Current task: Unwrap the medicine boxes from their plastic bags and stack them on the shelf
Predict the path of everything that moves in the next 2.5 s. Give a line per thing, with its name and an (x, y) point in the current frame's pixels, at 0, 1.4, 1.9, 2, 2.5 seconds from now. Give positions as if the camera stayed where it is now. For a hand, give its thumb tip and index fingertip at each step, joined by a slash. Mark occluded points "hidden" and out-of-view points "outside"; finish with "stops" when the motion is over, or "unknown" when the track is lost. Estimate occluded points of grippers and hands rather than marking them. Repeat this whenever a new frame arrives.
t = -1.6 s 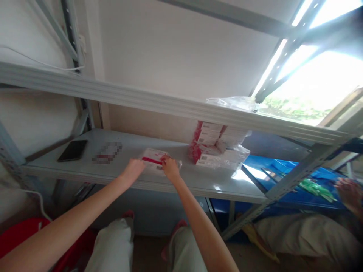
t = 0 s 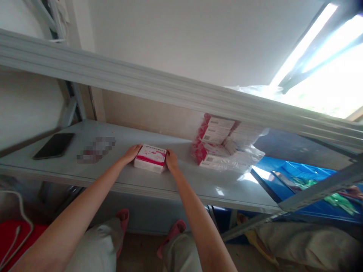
clear plastic bag: (151, 168) (153, 181) stops
left hand: (142, 145)/(145, 150) (143, 171)/(144, 147) (145, 170)/(143, 144) (146, 168)/(143, 143) (146, 164)/(142, 137)
right hand: (167, 154)/(163, 150) (154, 171)/(161, 147) (154, 173)/(157, 150) (155, 172)/(159, 149) (160, 166)/(166, 144)

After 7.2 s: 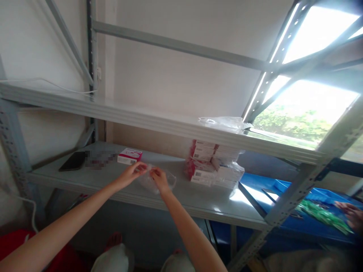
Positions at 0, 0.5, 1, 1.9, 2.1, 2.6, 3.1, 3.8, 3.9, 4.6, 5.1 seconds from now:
clear plastic bag: (157, 180) (161, 179) (168, 184) (162, 192) (162, 196) (162, 197) (169, 202) (172, 203) (174, 204) (164, 197) (164, 190)
left hand: (146, 172)/(146, 168) (141, 189)/(144, 175) (146, 181)/(147, 181) (142, 176)/(142, 177) (144, 181)/(145, 171) (137, 191)/(140, 191) (141, 194)/(145, 185) (150, 205)/(149, 205) (152, 208)/(150, 205) (137, 188)/(137, 187) (136, 176)/(134, 177)
right hand: (149, 171)/(150, 171) (162, 171)/(162, 169) (170, 169)/(168, 167) (179, 173)/(179, 172) (178, 173)/(177, 173) (183, 172)/(182, 171) (186, 175)/(185, 174) (189, 174)/(188, 172) (190, 173)/(189, 171) (191, 174)/(190, 171) (191, 171)/(190, 170)

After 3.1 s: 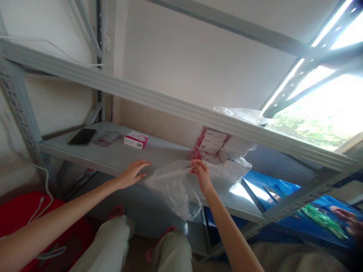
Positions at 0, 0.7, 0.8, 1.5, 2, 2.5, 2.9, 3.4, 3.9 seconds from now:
clear plastic bag: (174, 187) (177, 188) (179, 189) (170, 181) (171, 175) (164, 157) (161, 146) (158, 154) (166, 153)
left hand: (147, 175)/(151, 167) (156, 187)/(154, 186) (157, 189)/(154, 187) (145, 170)/(144, 169) (145, 158)/(142, 159) (144, 136)/(143, 138) (142, 126)/(144, 128) (143, 132)/(145, 136) unknown
right hand: (194, 163)/(193, 162) (197, 162)/(196, 160) (198, 162)/(197, 160) (200, 163)/(198, 160) (200, 160)/(198, 159) (196, 149)/(196, 154) (196, 142)/(194, 147) (186, 143)/(182, 145) (173, 161)/(178, 158)

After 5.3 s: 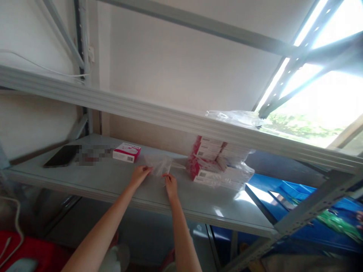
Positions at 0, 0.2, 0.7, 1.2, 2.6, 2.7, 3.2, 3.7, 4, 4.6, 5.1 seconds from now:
clear plastic bag: (159, 166) (159, 165) (160, 166) (159, 170) (145, 171) (145, 171) (149, 175) (151, 178) (149, 179) (150, 185) (149, 185)
left hand: (151, 166)/(149, 173) (149, 164)/(150, 171) (151, 164)/(151, 170) (154, 166)/(153, 171) (120, 169)/(119, 166) (120, 170)/(118, 166) (118, 180)/(122, 173) (125, 181)/(127, 179) (121, 180)/(122, 180) (120, 186)/(121, 182) (124, 189)/(124, 183)
right hand: (167, 176)/(162, 177) (167, 176)/(161, 176) (167, 178)/(161, 176) (161, 182)/(156, 187) (171, 179)/(170, 177) (171, 179)/(170, 177) (174, 184)/(174, 182) (178, 189)/(178, 185) (176, 191)/(175, 190) (179, 203)/(183, 203) (174, 204)/(177, 204)

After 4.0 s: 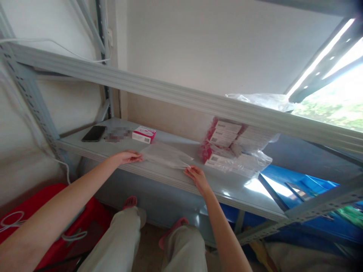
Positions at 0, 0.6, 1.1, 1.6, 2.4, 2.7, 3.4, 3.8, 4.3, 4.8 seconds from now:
clear plastic bag: (164, 156) (165, 162) (165, 162) (169, 160) (171, 163) stops
left hand: (140, 156)/(142, 156) (140, 160)/(140, 158) (144, 163)/(143, 159) (158, 156)/(161, 148) (164, 160)/(161, 151) (163, 159)/(161, 150) (165, 159)/(159, 150) (160, 152)/(163, 143) (169, 155)/(166, 150) (162, 154)/(161, 149)
right hand: (189, 169)/(188, 168) (191, 178)/(194, 179) (186, 179)/(188, 180) (181, 155)/(180, 151) (169, 151)/(171, 144) (161, 150)/(159, 149) (183, 155)/(185, 152) (172, 157)/(171, 150) (175, 165)/(176, 158) (184, 156)/(182, 150)

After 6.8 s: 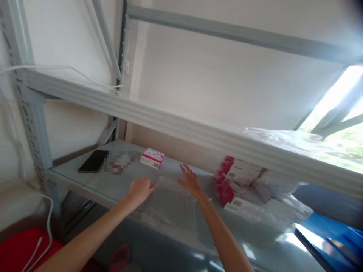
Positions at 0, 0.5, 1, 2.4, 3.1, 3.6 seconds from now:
clear plastic bag: (171, 206) (161, 197) (150, 193) (140, 182) stops
left hand: (156, 183)/(149, 185) (137, 189)/(137, 191) (149, 182)/(150, 172) (226, 229)/(245, 224) (246, 189)/(239, 182) (250, 190)/(246, 190)
right hand: (178, 179)/(179, 167) (172, 181)/(172, 177) (157, 183)/(161, 172) unknown

